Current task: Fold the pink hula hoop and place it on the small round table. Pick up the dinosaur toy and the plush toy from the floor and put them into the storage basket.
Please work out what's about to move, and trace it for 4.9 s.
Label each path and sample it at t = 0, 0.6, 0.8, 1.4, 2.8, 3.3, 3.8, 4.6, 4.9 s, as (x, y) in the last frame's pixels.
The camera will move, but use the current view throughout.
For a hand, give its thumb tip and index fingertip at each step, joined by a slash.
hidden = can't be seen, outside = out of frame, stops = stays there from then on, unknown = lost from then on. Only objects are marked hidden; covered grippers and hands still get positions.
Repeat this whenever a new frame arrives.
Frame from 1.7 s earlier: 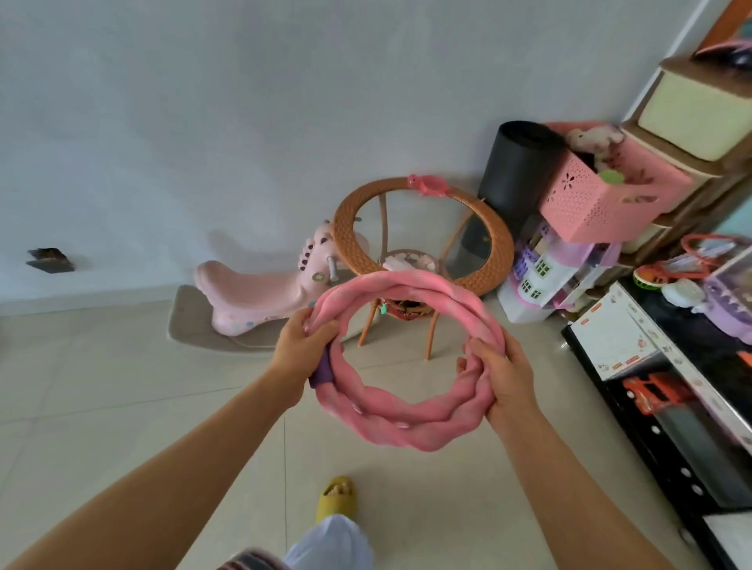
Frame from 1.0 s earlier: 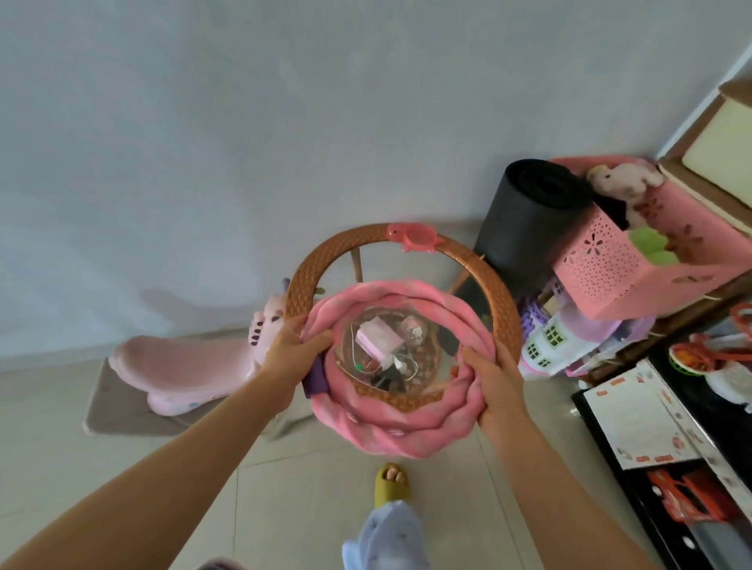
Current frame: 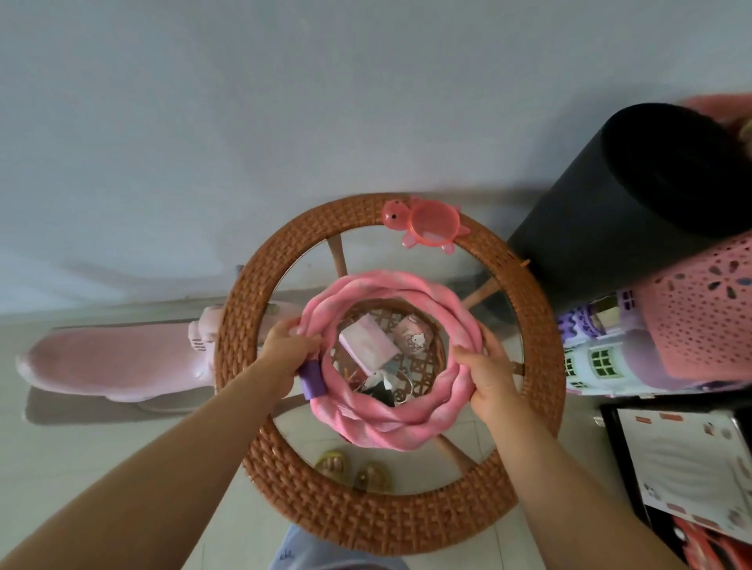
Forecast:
left hand: (317, 349)/(311, 324) (312, 336)/(299, 310) (298, 335)/(293, 310) (224, 431)/(215, 408) unknown
right hand: (447, 350)/(461, 321) (473, 341)/(495, 326) (482, 349)/(499, 329) (409, 362)/(409, 330) outside unknown

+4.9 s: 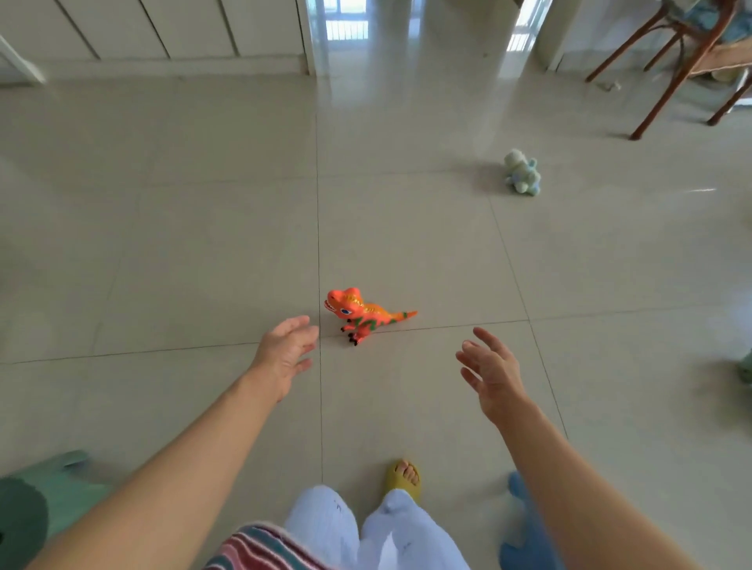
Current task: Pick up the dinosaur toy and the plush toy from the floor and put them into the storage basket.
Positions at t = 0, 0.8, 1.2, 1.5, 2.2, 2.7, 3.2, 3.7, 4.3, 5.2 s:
orange toy dinosaur: (365, 316) (365, 316) (365, 316) (364, 316) (414, 284) (462, 290) (545, 249) (598, 256) (651, 246) (712, 291)
left hand: (318, 330)/(312, 318) (348, 291)/(345, 273) (349, 314)/(357, 286) (352, 312)/(356, 288) (387, 263)/(404, 241) (446, 250)/(474, 232) (588, 268)/(579, 282) (615, 265)/(621, 263) (675, 256)/(683, 251) (741, 307)/(750, 304)
right hand: (463, 346)/(469, 328) (413, 282)/(418, 276) (399, 307)/(404, 303) (398, 311)/(403, 307) (469, 306)/(472, 284) (525, 316)/(526, 315) (558, 289)/(564, 287) (643, 262)/(632, 266) (734, 300)/(720, 302) outside

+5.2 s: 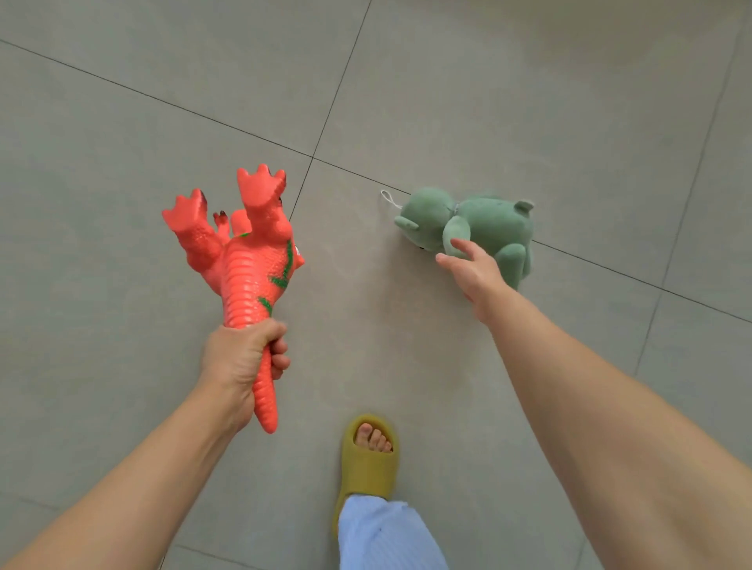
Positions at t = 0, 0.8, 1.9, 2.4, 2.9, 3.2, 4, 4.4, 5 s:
orange toy dinosaur: (248, 261) (141, 313) outside outside outside outside outside outside outside
green plush bear: (472, 227) (372, 345) outside outside outside outside outside outside outside
left hand: (283, 325)/(279, 329) (240, 382)/(243, 382) outside outside outside outside outside outside outside
right hand: (435, 253)/(447, 236) (401, 342)/(402, 311) outside outside outside outside outside outside outside

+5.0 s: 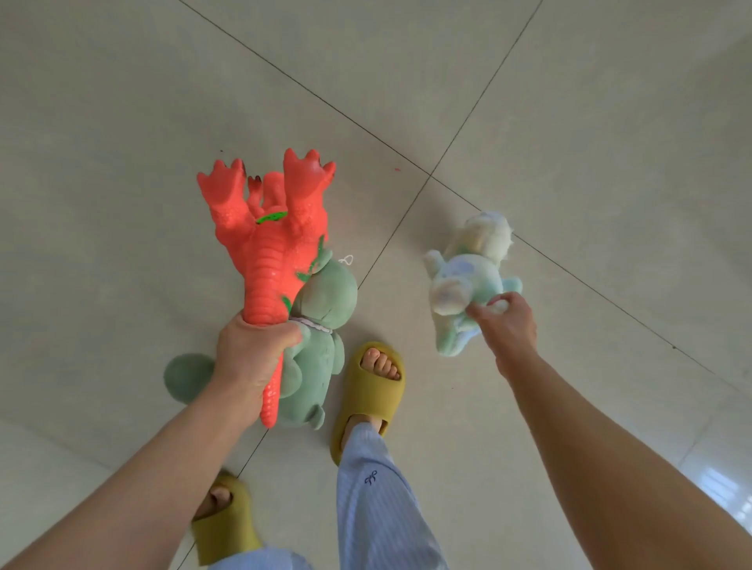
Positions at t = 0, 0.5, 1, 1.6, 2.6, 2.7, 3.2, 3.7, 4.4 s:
orange toy dinosaur: (275, 241) outside outside hidden hidden hidden hidden hidden hidden
green plush bear: (301, 353) (89, 470) outside outside hidden hidden hidden hidden hidden
pastel plush dinosaur: (470, 280) (336, 277) outside hidden hidden hidden hidden hidden hidden
left hand: (303, 338)/(295, 334) (68, 449)/(65, 433) outside outside unknown
right hand: (466, 303)/(483, 305) (344, 304)/(367, 300) outside unknown

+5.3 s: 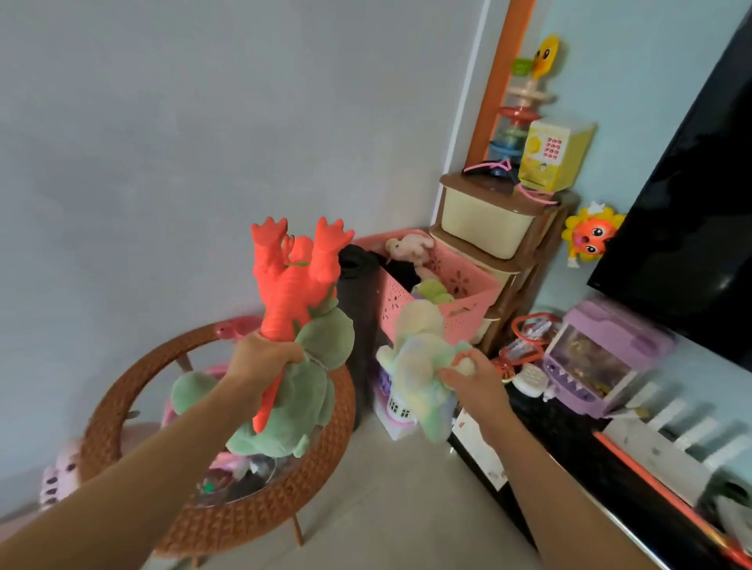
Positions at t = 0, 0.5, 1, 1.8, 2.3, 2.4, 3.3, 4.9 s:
orange toy dinosaur: (295, 282) (360, 225) (400, 189) (388, 177) (398, 167) (404, 157) (410, 178) (427, 201)
green plush bear: (297, 388) (373, 297) (417, 244) (416, 231) (426, 217) (421, 214) (452, 264) (458, 258)
pastel plush dinosaur: (421, 367) (469, 280) (467, 253) (395, 261) (380, 243) stops
right hand: (437, 370)/(450, 367) (490, 274)/(499, 271) (481, 245)/(486, 242) (424, 250)/(417, 249) (416, 253)/(405, 231) (416, 245)/(412, 217) (457, 264)/(455, 261) (427, 203)/(439, 190)

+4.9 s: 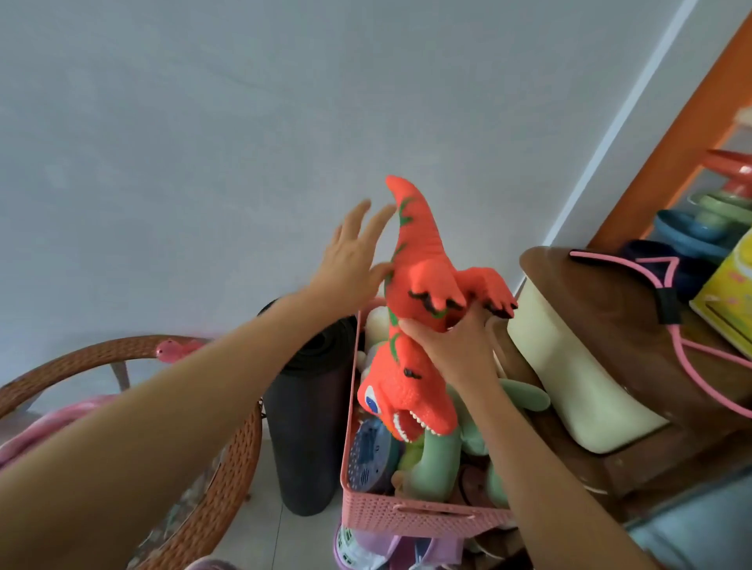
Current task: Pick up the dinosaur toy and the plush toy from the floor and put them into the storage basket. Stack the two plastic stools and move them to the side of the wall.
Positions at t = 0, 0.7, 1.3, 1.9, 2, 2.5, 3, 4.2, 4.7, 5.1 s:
orange toy dinosaur: (423, 306) (382, 369) (379, 368) (382, 373) (382, 373) (382, 373) hidden hidden hidden hidden
left hand: (386, 267)/(388, 207) (361, 369)/(374, 324) (349, 376)/(362, 342) (366, 415)/(365, 369) (357, 432)/(349, 386) outside/(160, 551) outside unknown
right hand: (401, 318)/(460, 292) (380, 393)/(393, 363) (379, 382)/(393, 354) (419, 416)/(422, 377) (412, 423)/(414, 386) (283, 522)/(266, 479) outside unknown

